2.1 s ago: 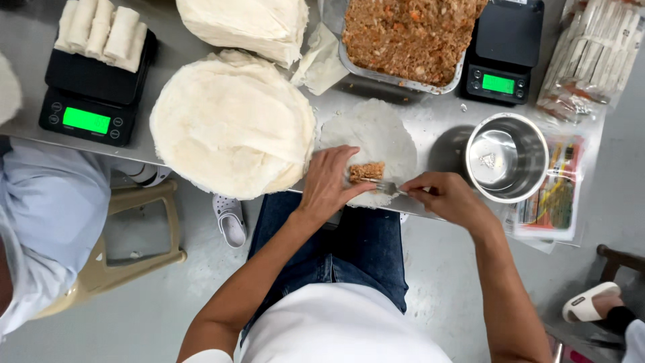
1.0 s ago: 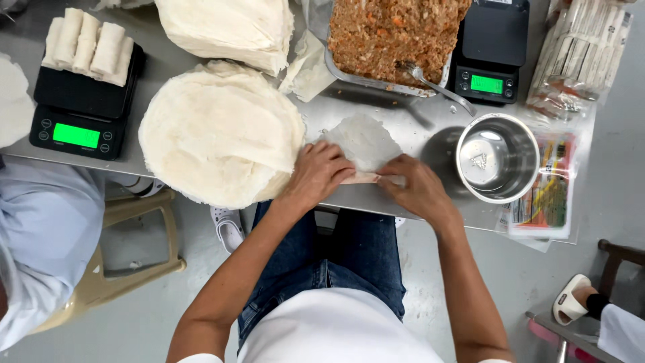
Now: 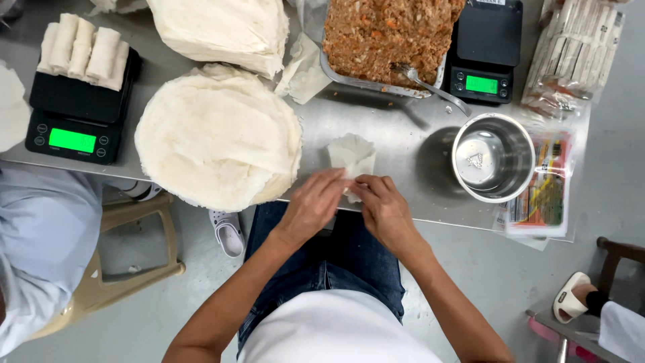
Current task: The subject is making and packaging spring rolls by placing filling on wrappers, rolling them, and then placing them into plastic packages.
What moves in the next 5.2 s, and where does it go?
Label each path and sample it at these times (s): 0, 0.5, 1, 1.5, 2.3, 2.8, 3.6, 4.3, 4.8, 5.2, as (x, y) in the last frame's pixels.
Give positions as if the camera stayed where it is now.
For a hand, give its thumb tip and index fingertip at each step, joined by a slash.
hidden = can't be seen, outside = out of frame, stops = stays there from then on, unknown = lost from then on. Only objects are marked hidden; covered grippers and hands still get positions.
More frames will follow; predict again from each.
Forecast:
spring roll (thin wrapper with filling): (352, 169) (353, 172) (351, 169) (352, 172) (353, 164) (355, 162) (347, 145) (368, 155) (518, 37) (492, 36)
left hand: (343, 186)/(350, 178) (367, 212)/(360, 185) (364, 215)/(363, 183) (343, 195)/(355, 175) (355, 174)/(354, 170) (354, 163)/(348, 161) (347, 152)/(348, 132) (369, 158)/(375, 146) (314, 172)/(309, 145) (209, 132)/(207, 134)
right hand: (366, 198)/(351, 189) (489, 168)/(466, 153) (387, 147)/(356, 138) (380, 178)/(371, 160) (361, 177)/(359, 167) (363, 166)/(359, 158) (372, 164)/(348, 133) (367, 165)/(364, 145) (510, 43)/(525, 30) (484, 48)/(475, 44)

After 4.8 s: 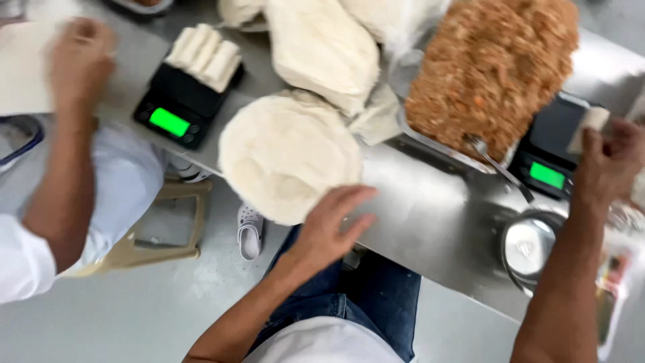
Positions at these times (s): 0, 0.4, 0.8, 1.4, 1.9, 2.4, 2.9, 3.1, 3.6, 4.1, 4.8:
metal fork: (500, 168) (500, 168) (500, 168) (500, 168) (500, 168) (500, 168) (512, 159) (495, 132) (486, 157) (509, 179) (513, 167)
spring roll (thin wrapper with filling): (590, 129) (564, 123) stops
spring roll (thin wrapper with filling): hidden (282, 158) (284, 162) (393, 184) (413, 253) (407, 207) (407, 207) (407, 207) (407, 207) (407, 207) (400, 209)
left hand: (370, 213)/(371, 188) (283, 153)/(280, 154) (298, 129)/(284, 110) (346, 189)/(362, 181) (418, 238)/(424, 210) (394, 201)/(381, 169) (419, 264)/(406, 247) (414, 249)/(415, 234) (402, 236)/(393, 187) (395, 269)/(395, 223) (391, 256)/(393, 251)
right hand: (581, 132)/(599, 124) (556, 135)/(547, 130) (351, 182)/(346, 172) (431, 200)/(433, 197) (462, 213)/(432, 226) (468, 183)/(468, 170) (509, 161)/(507, 154) (518, 150)/(502, 140) (507, 176)/(494, 159) (512, 195)/(499, 181) (455, 154)/(453, 154)

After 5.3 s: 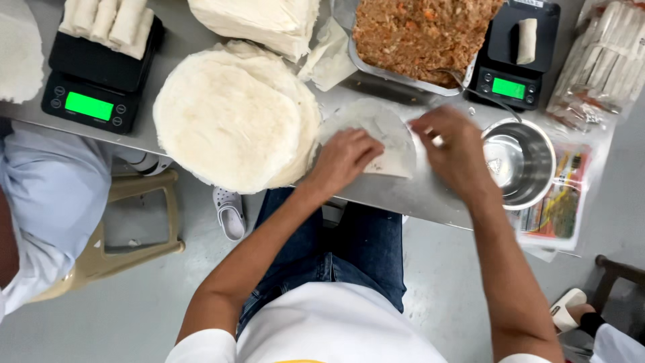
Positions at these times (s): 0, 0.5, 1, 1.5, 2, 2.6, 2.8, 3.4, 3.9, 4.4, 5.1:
spring roll (thin wrapper with filling): (371, 144) (378, 145) (368, 139) (377, 160) (374, 161) (376, 159) (375, 161) (375, 159) (376, 156) (381, 152) (377, 139)
left hand: (381, 153)/(380, 153) (381, 165)/(378, 161) (353, 167)/(357, 147) (373, 182)/(383, 168) (380, 197)/(377, 174) (381, 201)/(377, 179) (380, 198)/(376, 178) (359, 180)/(372, 167) (372, 172)/(371, 163) (378, 157)/(375, 154) (374, 147)/(376, 138)
right hand: (415, 131)/(406, 122) (394, 166)/(398, 163) (388, 169)/(380, 156) (404, 194)/(391, 183) (420, 157)/(400, 142) (510, 179)/(489, 165) (421, 149)/(400, 135) (380, 187)/(384, 167) (379, 178)/(381, 165) (389, 155)/(384, 150) (387, 144)/(381, 138)

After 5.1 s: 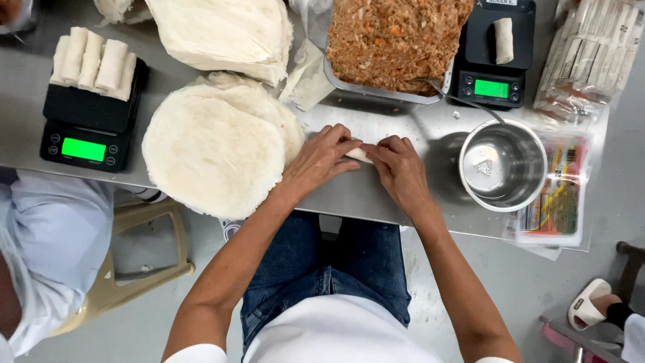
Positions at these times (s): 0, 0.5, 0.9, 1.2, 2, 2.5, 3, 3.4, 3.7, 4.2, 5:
spring roll (thin wrapper with filling): (359, 153) (356, 171) (380, 179) (500, 58) (500, 43) stops
round spring roll wrapper sheets: hidden hidden (218, 149) (218, 149) (316, 184) (359, 178) (371, 177) (371, 179) (370, 179) (366, 177) (356, 178)
left hand: (358, 160)/(360, 150) (360, 182)/(368, 145) (371, 180)/(382, 171) (354, 181)/(366, 151) (308, 203)/(320, 186) (309, 182)/(327, 174) (334, 195)/(334, 185) (336, 195)/(336, 186) (331, 193)/(331, 184) (335, 201)/(326, 180) (320, 191)/(322, 167)
right hand: (370, 157)/(364, 151) (362, 177)/(357, 161) (373, 185)/(369, 165) (492, 83)/(503, 69) (371, 194)/(365, 137) (368, 224)/(370, 211) (336, 203)/(340, 194) (344, 205)/(345, 199) (345, 207)/(345, 207) (342, 205)/(341, 206) (364, 186)/(358, 181)

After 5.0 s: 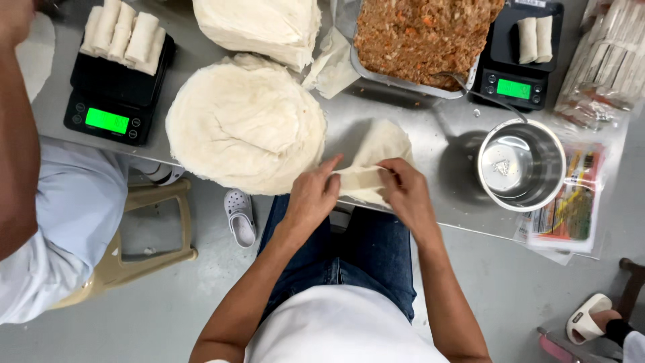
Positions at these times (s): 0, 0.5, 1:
round spring roll wrapper sheets: (373, 167) (366, 181) (369, 193)
left hand: (337, 177)/(340, 154) (345, 181)/(347, 141) (344, 179)/(355, 142)
right hand: (381, 175)/(375, 170) (377, 176)/(368, 158) (387, 160)/(381, 153)

